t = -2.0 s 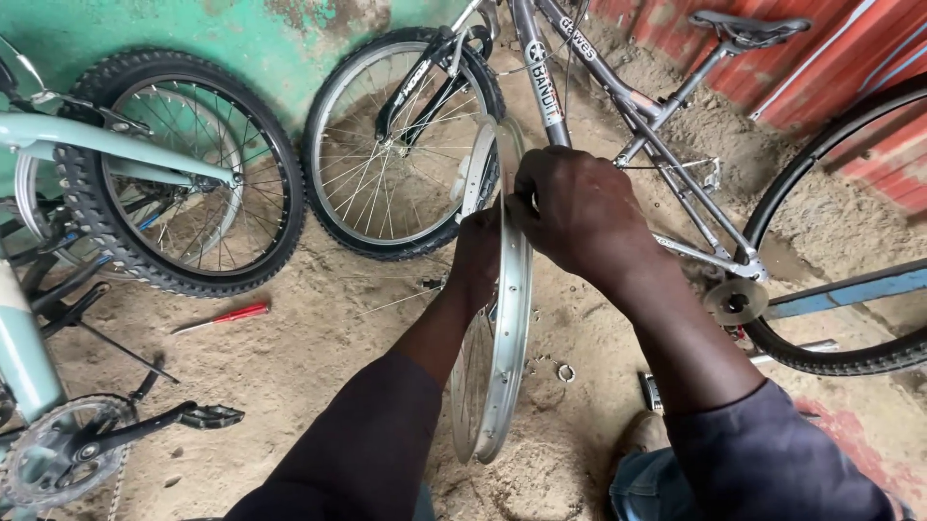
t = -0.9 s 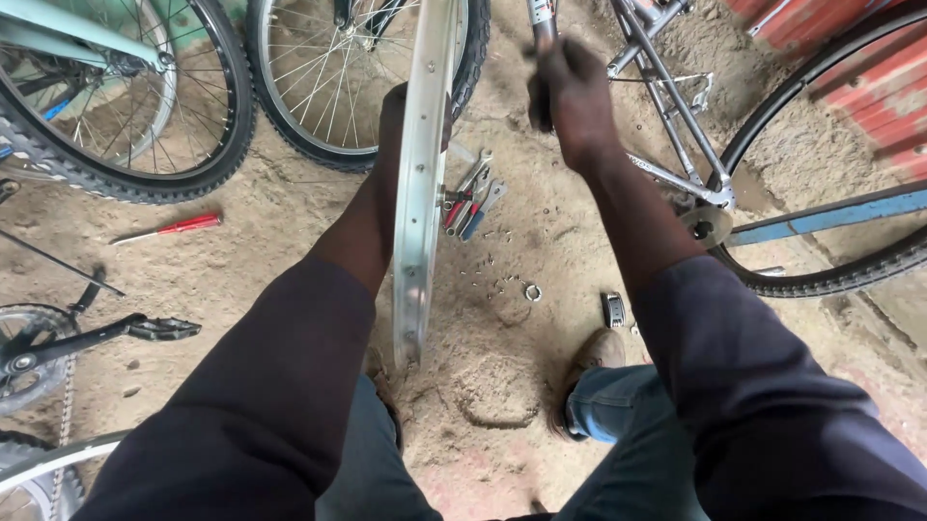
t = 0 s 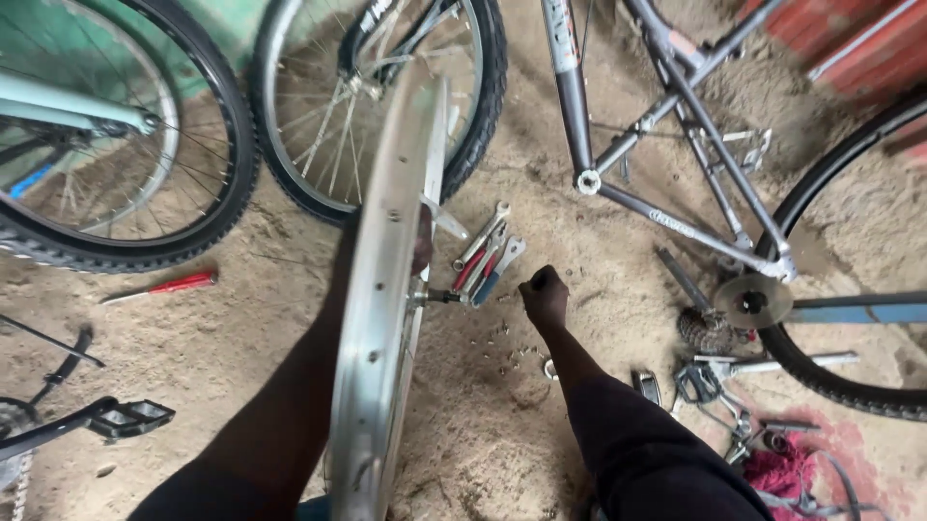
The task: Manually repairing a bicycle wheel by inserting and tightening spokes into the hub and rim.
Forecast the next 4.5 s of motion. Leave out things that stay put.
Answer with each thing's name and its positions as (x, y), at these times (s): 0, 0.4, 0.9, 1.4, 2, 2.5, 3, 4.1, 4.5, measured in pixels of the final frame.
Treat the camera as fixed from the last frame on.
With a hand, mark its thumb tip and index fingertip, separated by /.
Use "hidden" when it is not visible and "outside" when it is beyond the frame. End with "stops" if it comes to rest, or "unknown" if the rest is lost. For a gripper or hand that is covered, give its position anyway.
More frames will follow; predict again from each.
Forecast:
silver spoked bicycle wheel without tire: (391, 297) (462, 356) (460, 397) (447, 392) (454, 379) (461, 348) (456, 367) (474, 374) (496, 345)
left hand: (399, 371)/(394, 403) (468, 286)/(461, 322) (480, 277)/(474, 316) (471, 279)/(457, 313) (482, 277)/(480, 298) (484, 287)/(491, 301) (488, 281)/(509, 294) (527, 286)/(545, 304) (536, 279)/(553, 290)
right hand: (526, 287)/(535, 285) (547, 197)/(550, 191) (505, 264)/(505, 254) (492, 256)/(509, 232) (558, 235)/(547, 243) (521, 231)/(524, 268) (493, 301)/(521, 336) (527, 270)/(525, 260) (556, 267)/(552, 248)

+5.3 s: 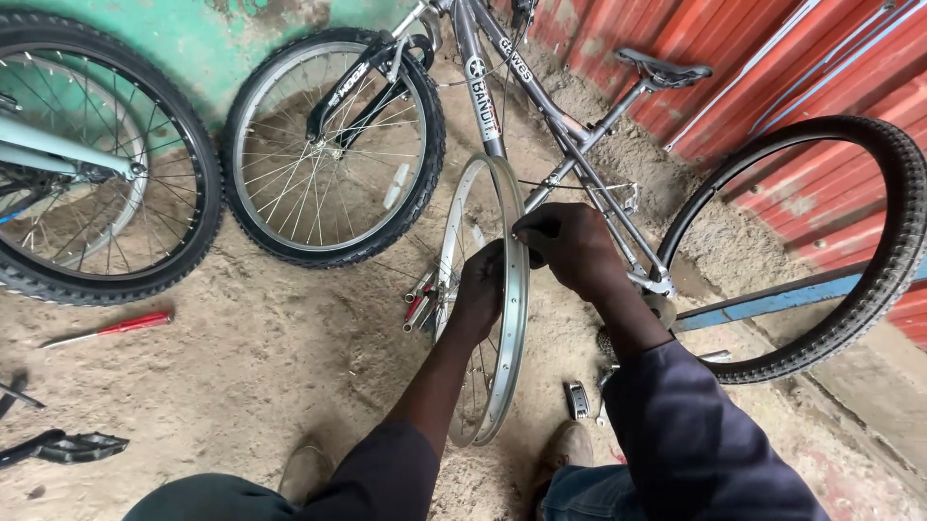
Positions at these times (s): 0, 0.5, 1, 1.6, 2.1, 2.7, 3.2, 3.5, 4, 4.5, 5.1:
silver spoked bicycle wheel without tire: (481, 300) (475, 304) (482, 307) (487, 307) (484, 308) (492, 310) (496, 312) (494, 315) (449, 265) (444, 237) (419, 239)
left hand: (511, 249)/(525, 254) (511, 249)/(518, 246) (506, 248)/(514, 241) (516, 254)/(521, 252) (520, 246)/(525, 245) (514, 243)/(518, 239) (518, 241)/(528, 244) (525, 235)/(537, 236) (452, 147)/(471, 153) (384, 71)/(426, 66) (326, 54)/(375, 51)
right hand: (526, 237)/(523, 226) (528, 234)/(524, 227) (528, 235)/(520, 229) (517, 247)/(512, 240) (524, 238)/(520, 229) (525, 236)/(516, 219) (519, 241)/(518, 230) (525, 240)/(516, 231) (547, 245)/(550, 251) (479, 286)/(467, 291) (468, 298)/(457, 304)

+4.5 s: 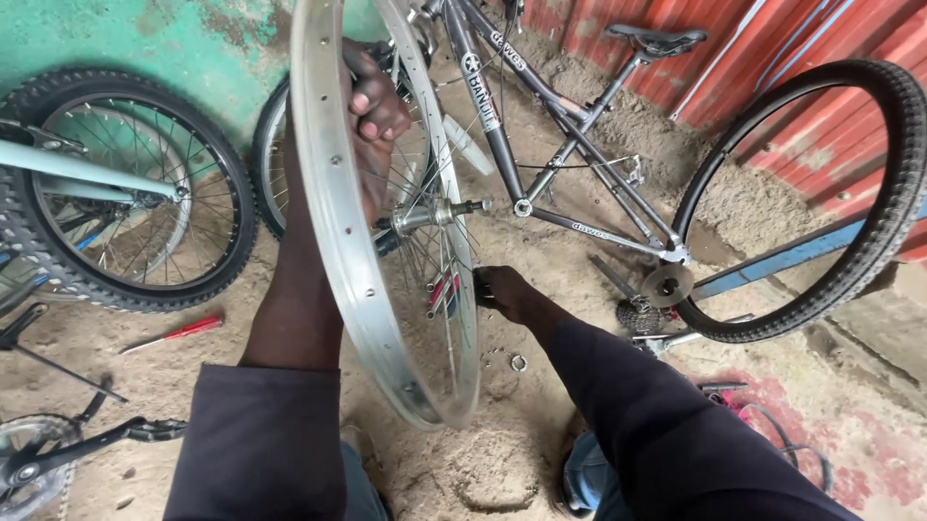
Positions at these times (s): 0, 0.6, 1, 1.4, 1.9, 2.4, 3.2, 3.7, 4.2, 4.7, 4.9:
silver spoked bicycle wheel without tire: (394, 214) (380, 220) (373, 213) (369, 218) (363, 220) (373, 219) (351, 206) (329, 205) (315, 201) (317, 190) (342, 189)
left hand: (321, 81)/(362, 72) (280, 72)/(323, 65) (275, 86)/(312, 59) (276, 67)/(313, 65) (267, 111)/(318, 61) (310, 86)/(312, 72) (233, 81)/(250, 66) (198, 83)/(230, 88) (199, 98)/(210, 83) (180, 127)/(216, 79) (287, 106)/(313, 89)
right hand: (479, 272)/(468, 278) (471, 285)/(462, 292) (475, 280)/(463, 284) (469, 281)/(459, 281) (470, 285)/(457, 284) (452, 306)/(455, 320) (452, 316)/(445, 321) (451, 305)/(444, 310) (444, 320)/(433, 327) (444, 320)/(436, 327) (450, 333)/(458, 351)

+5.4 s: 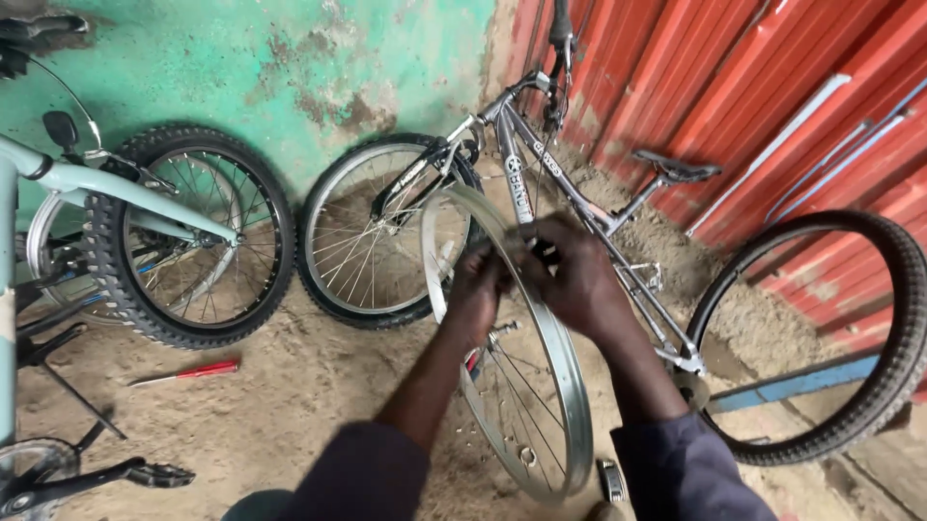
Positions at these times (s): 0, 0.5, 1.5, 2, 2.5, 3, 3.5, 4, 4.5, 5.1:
silver spoked bicycle wheel without tire: (504, 342) (490, 353) (494, 352) (494, 359) (486, 358) (490, 358) (488, 362) (487, 363) (487, 363) (486, 355)
left hand: (502, 249)/(512, 248) (515, 281)/(525, 283) (517, 299)/(525, 296) (508, 301)/(517, 306) (500, 299)/(508, 293) (504, 300)/(509, 290) (505, 296)/(514, 289) stops
right hand: (517, 255)/(515, 232) (503, 272)/(500, 263) (512, 297)/(516, 281) (524, 279)/(530, 273) (496, 291)/(516, 297) (504, 288)/(513, 301) (503, 279)/(518, 299) (504, 284)/(514, 298) (507, 285)/(517, 299) (518, 265)/(510, 257)

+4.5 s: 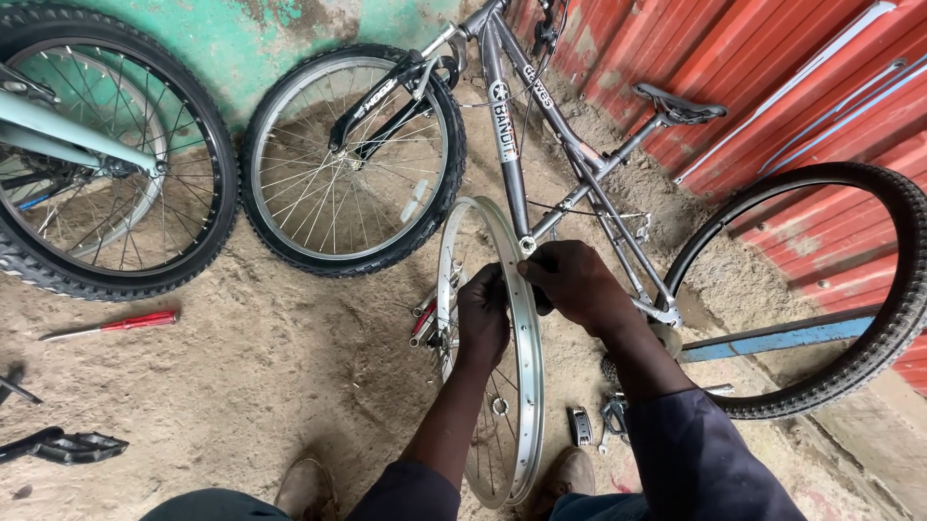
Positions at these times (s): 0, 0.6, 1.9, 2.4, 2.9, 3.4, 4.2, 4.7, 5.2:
silver spoked bicycle wheel without tire: (490, 352) (487, 342) (492, 339) (492, 340) (495, 341) (497, 343) (498, 342) stops
right hand: (520, 267)/(528, 281) (536, 244)/(527, 234) (513, 258)/(510, 254) (517, 257)/(516, 259) (519, 266)/(516, 261) (524, 263)/(523, 258) (522, 267)/(524, 261) (522, 268)/(527, 259) (535, 267)/(532, 263)

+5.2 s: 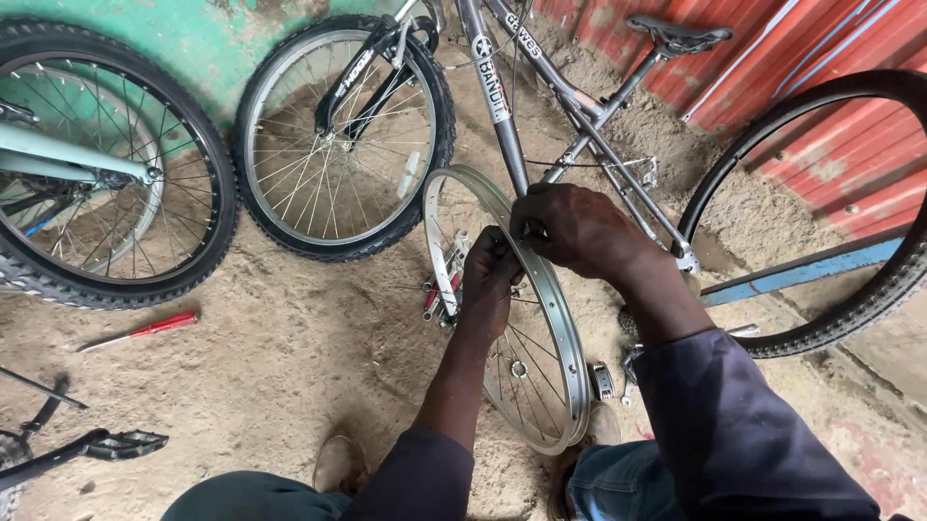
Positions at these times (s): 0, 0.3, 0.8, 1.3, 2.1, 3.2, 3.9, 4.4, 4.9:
silver spoked bicycle wheel without tire: (505, 310) (505, 310) (506, 306) (512, 307) (436, 209) (429, 203) (448, 214) (474, 224) (456, 215)
left hand: (523, 252)/(514, 244) (517, 251)/(522, 248) (509, 251)/(514, 239) (463, 178)/(483, 191) (415, 243)/(406, 231) (442, 248)/(417, 236) (457, 266)/(431, 247) (475, 269)/(446, 248) (449, 244)/(419, 245)
right hand: (527, 233)/(524, 229) (534, 226)/(530, 219) (544, 218)/(543, 214) (541, 183)/(540, 135) (582, 124)/(605, 125) (488, 236)/(485, 239) (509, 229)/(511, 230) (460, 212)/(428, 212) (478, 263)/(478, 257)

